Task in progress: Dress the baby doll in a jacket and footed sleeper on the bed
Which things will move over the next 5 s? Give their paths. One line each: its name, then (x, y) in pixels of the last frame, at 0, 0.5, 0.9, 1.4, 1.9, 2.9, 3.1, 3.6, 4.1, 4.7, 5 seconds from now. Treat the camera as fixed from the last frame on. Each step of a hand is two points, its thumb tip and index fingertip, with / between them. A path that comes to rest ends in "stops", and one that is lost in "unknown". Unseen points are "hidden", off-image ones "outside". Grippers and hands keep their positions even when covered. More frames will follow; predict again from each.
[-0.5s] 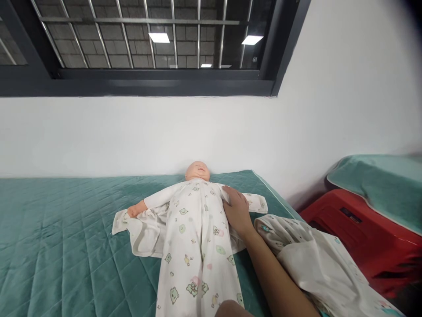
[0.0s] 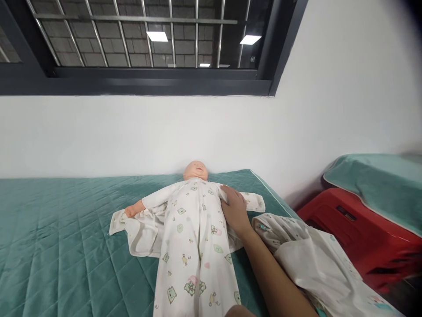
baby doll with white cloth body: (194, 193) (194, 193) (194, 193) (194, 193) (194, 193) (193, 194) (192, 192) (192, 192) (190, 192) (176, 187) (173, 186)
white baby jacket: (146, 232) (146, 232) (146, 232) (146, 232) (146, 232) (235, 225) (234, 224) (233, 221) (232, 219) stops
right hand: (226, 201)/(220, 187) (226, 202)/(219, 188) (225, 203)/(219, 188) (225, 202)/(219, 188) (224, 201)/(218, 189) (224, 200)/(218, 188) (225, 200)/(218, 187) (236, 197)/(230, 187) (239, 196)/(234, 186) (240, 197)/(236, 191) (241, 194)/(238, 190)

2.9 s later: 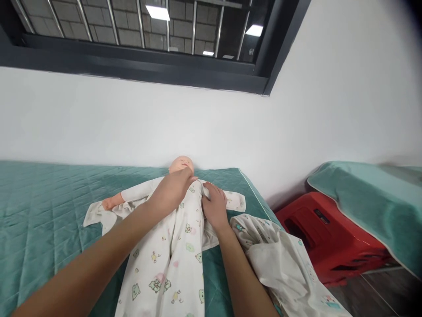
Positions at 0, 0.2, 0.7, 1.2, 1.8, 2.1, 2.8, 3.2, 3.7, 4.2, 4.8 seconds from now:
baby doll with white cloth body: (175, 189) (175, 187) (176, 187) (174, 186) (160, 181) (156, 180) (162, 187) (162, 189) (174, 191) stops
white patterned baby pants: (168, 251) (168, 251) (168, 251) (168, 251) (168, 251) (168, 251) (168, 251) (168, 251) (168, 251) (164, 256) (160, 270)
white baby jacket: (212, 222) (212, 222) (211, 218) (210, 216) (208, 216) (208, 215) (209, 216) (209, 217) (101, 229) stops
left hand: (194, 177)/(191, 183) (204, 173)/(201, 176) (209, 191)/(208, 194) (206, 185)/(207, 184) (196, 169)/(196, 169) (193, 169)/(192, 169) (201, 179)/(200, 178) (203, 174)/(200, 177) (140, 185)/(145, 188) (149, 187)/(151, 183) (150, 189)/(152, 197)
right hand: (207, 197)/(202, 184) (207, 197)/(202, 184) (219, 195)/(215, 184) (222, 194)/(219, 183) (224, 195)/(221, 189) (225, 192)/(223, 187) (221, 188)/(225, 184) (226, 187)/(227, 184) (194, 189)/(195, 180) (167, 200)/(177, 181) (162, 204)/(166, 195)

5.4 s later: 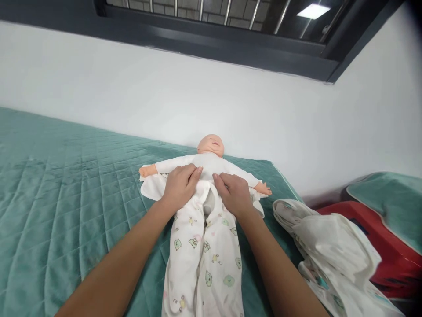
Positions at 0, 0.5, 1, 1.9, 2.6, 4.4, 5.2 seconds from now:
white patterned baby pants: (204, 247) (204, 251) (203, 245) (202, 238) (199, 245) outside (147, 228)
left hand: (199, 169)/(192, 182) (180, 203)/(179, 196) (188, 193)/(188, 191) (184, 217)/(182, 214) (183, 293)/(180, 263) unknown
right hand: (215, 176)/(224, 191) (227, 195)/(232, 212) (227, 213)/(228, 215) (223, 217)/(228, 223) (218, 243)/(220, 241) unknown

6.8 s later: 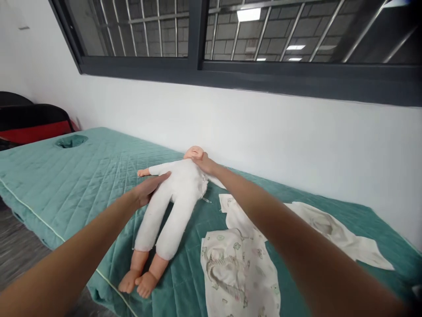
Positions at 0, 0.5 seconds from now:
white patterned baby pants: (239, 273) (242, 299)
white baby jacket: (290, 220) (290, 230)
left hand: (172, 172)/(176, 182) (211, 245)/(216, 219)
right hand: (189, 156)/(192, 155) (266, 200)/(274, 207)

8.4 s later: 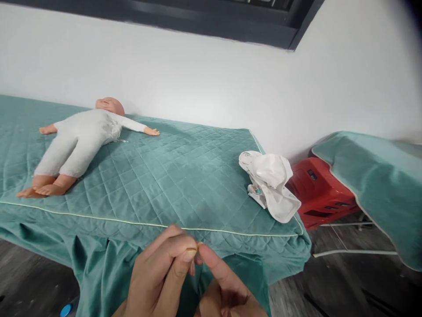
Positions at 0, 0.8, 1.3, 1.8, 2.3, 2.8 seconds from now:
left hand: (184, 248)/(199, 265) (188, 268)/(207, 260) (190, 284)/(207, 276) (184, 271)/(194, 272) (188, 262)/(197, 265) (181, 270)/(186, 276)
right hand: (230, 304)/(196, 249) outside/(191, 251) outside/(192, 268) outside/(190, 269) (220, 304)/(173, 262) (197, 307)/(175, 265)

